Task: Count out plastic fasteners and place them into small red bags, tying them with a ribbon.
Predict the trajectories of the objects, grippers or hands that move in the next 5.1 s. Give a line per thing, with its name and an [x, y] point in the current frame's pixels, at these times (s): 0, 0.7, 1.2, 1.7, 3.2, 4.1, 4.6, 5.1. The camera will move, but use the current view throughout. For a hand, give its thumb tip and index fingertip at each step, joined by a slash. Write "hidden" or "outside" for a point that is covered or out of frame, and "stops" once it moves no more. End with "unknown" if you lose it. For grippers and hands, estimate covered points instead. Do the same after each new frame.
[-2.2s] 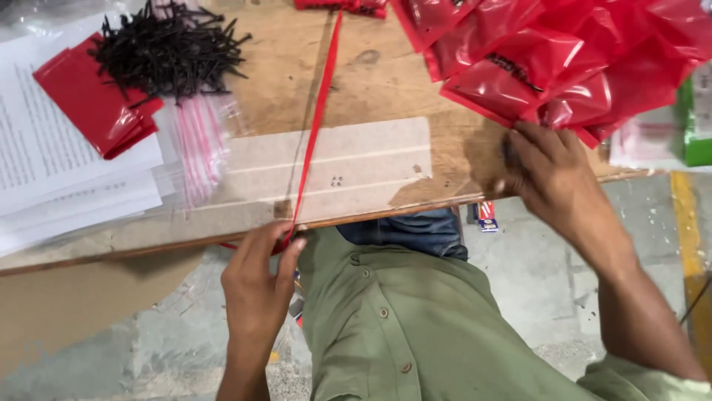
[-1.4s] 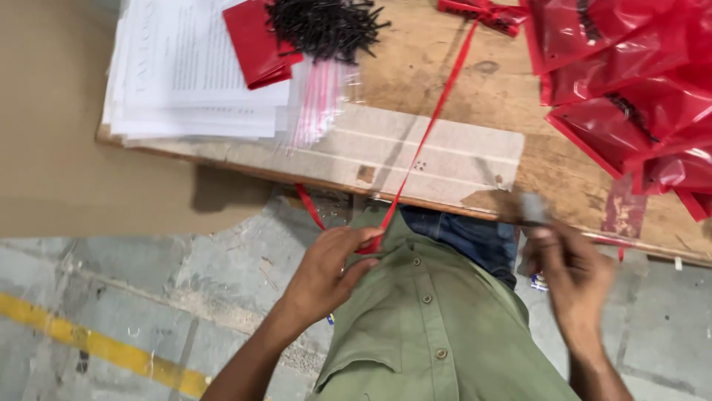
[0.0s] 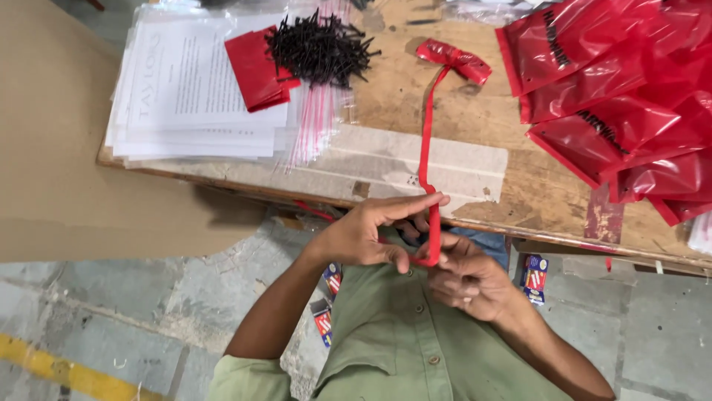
red ribbon: [433, 217] [417, 211] [413, 206] [402, 190] [420, 211] [417, 194] [398, 157] [329, 195]
flat metal cutter blade: hidden [413, 237] [420, 233] [437, 253] hidden hidden hidden [447, 157]
left hand: [405, 275]/[441, 192] [421, 255]/[414, 172] [408, 216]/[407, 212] [381, 201]/[393, 187] [409, 215]/[413, 202] [408, 194]/[407, 190] [389, 171]/[388, 164] [329, 201]/[322, 195]
right hand: [443, 258]/[428, 255] [445, 250]/[435, 247] [449, 249]/[440, 245] [466, 269]/[460, 267] [448, 237]/[430, 232] [456, 241]/[453, 229] [578, 223]/[575, 206] [480, 163]/[481, 148]

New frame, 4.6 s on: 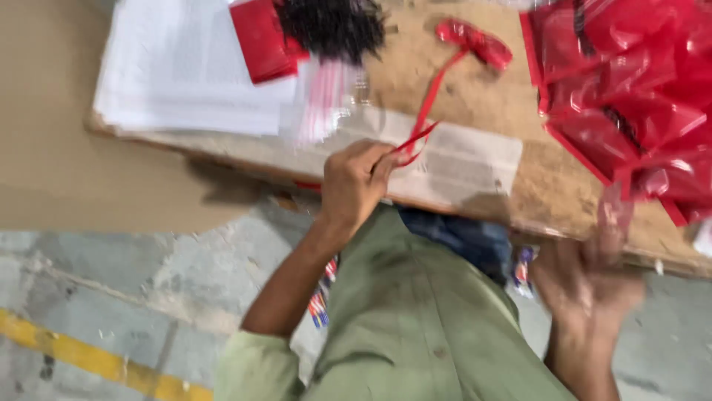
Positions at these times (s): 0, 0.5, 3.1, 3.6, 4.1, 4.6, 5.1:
red ribbon: [407, 147] [332, 182] [349, 229] [345, 249] [291, 242] [281, 236] [272, 262]
flat metal cutter blade: hidden [460, 151] [458, 173] stops
left hand: [396, 161]/[396, 154] [333, 188]/[325, 181] [355, 212]/[356, 205] [345, 232]/[343, 230] [328, 254]/[330, 248] [325, 250]/[333, 241] [320, 276]/[327, 266]
right hand: [583, 227]/[582, 210] [489, 160]/[491, 144] unknown

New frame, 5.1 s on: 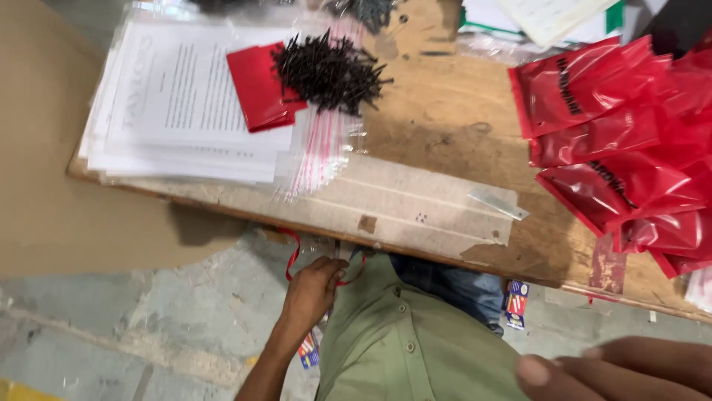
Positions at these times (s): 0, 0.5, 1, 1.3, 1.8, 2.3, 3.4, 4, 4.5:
red ribbon: [293, 258] [300, 236] [292, 235] [306, 219] hidden hidden hidden hidden hidden
small bunch of black screws: hidden hidden hidden hidden hidden [419, 70] [496, 162] [515, 147] [518, 145]
left hand: [338, 273]/[346, 262] [336, 257]/[350, 241] [316, 259]/[327, 241] [344, 259]/[363, 244] [358, 275]/[378, 258] [392, 183]/[404, 160] [432, 153]/[436, 133] [435, 157]/[434, 144] [433, 154]/[431, 143]
right hand: [479, 343]/[403, 312] [472, 273]/[416, 229] [555, 217]/[551, 194] [597, 204]/[599, 181] [377, 93]/[366, 50] [430, 83]/[419, 65] [509, 160]/[503, 149] [530, 155]/[527, 142] [527, 165]/[535, 136]

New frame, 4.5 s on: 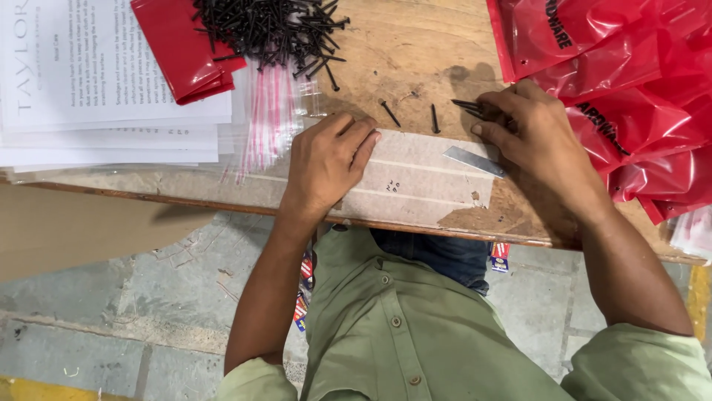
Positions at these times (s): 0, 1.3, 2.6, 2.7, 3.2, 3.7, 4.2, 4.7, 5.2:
flat metal cutter blade: [475, 162] [475, 162] [475, 159] [498, 175] hidden hidden hidden hidden hidden
small bunch of black screws: [471, 108] [473, 110] [446, 103] [446, 103] [446, 103] [446, 103] [446, 103] [446, 103] hidden
left hand: [375, 134]/[371, 122] [383, 127]/[401, 96] [434, 102]/[436, 82] [430, 102]/[433, 83] [344, 170]/[347, 152] [315, 154]/[311, 138] [295, 87]/[290, 69] [302, 97]/[291, 80] [316, 111]/[309, 98]
right hand: [480, 131]/[485, 97] [485, 138]/[482, 91] [489, 209]/[492, 166] [504, 230]/[515, 179] [523, 215]/[530, 161] [327, 89]/[337, 72] [352, 70]/[346, 61] [344, 78]/[358, 62] [370, 106]/[384, 89]

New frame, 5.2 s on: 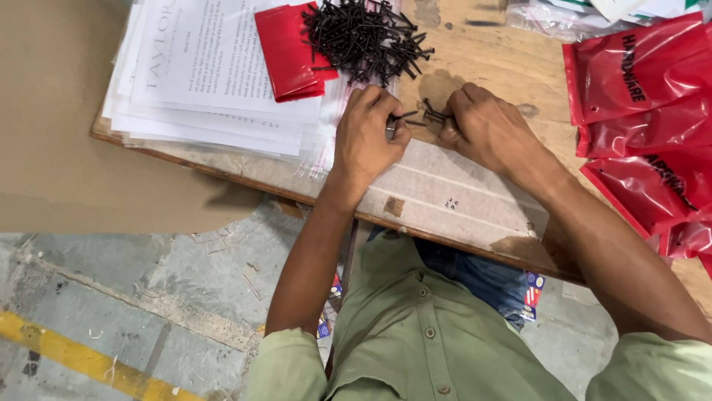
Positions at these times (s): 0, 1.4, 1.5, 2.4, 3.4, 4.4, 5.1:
small bunch of black screws: hidden hidden hidden [510, 149] [478, 165] stops
left hand: [399, 125]/[396, 113] [400, 132]/[400, 122] [401, 133]/[400, 122] [476, 162]/[481, 151] [421, 156]/[419, 148] [420, 160]/[415, 153] [432, 160]/[430, 152]
right hand: [446, 129]/[461, 117] [454, 175]/[446, 139] [454, 174]/[446, 133] [505, 162]/[492, 144] [412, 82]/[410, 71] [412, 83]/[421, 69] [547, 140]/[538, 121]

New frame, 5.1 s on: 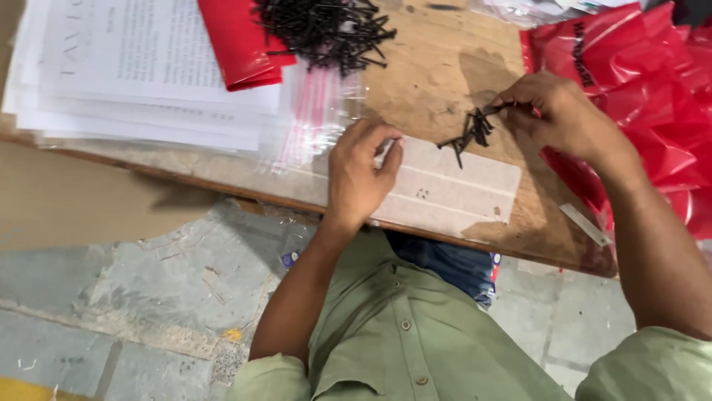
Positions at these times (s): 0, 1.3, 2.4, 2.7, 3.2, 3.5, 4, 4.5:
small bunch of black screws: [476, 128] [492, 140] [483, 121] [480, 120] [561, 80] [576, 117] [528, 121] [527, 127]
left hand: [399, 142]/[396, 134] [429, 150]/[438, 114] [435, 123]/[446, 100] [434, 117]/[448, 97] [449, 119]/[452, 94] [458, 127]/[463, 107] [272, 170]/[266, 154] [259, 114]/[236, 85]
right hand: [506, 116]/[497, 97] [448, 166]/[466, 98] [462, 131]/[472, 108] [463, 127]/[472, 105] [509, 88]/[504, 94] [536, 98]/[524, 108] [527, 106]/[524, 123] [525, 114]/[521, 126]

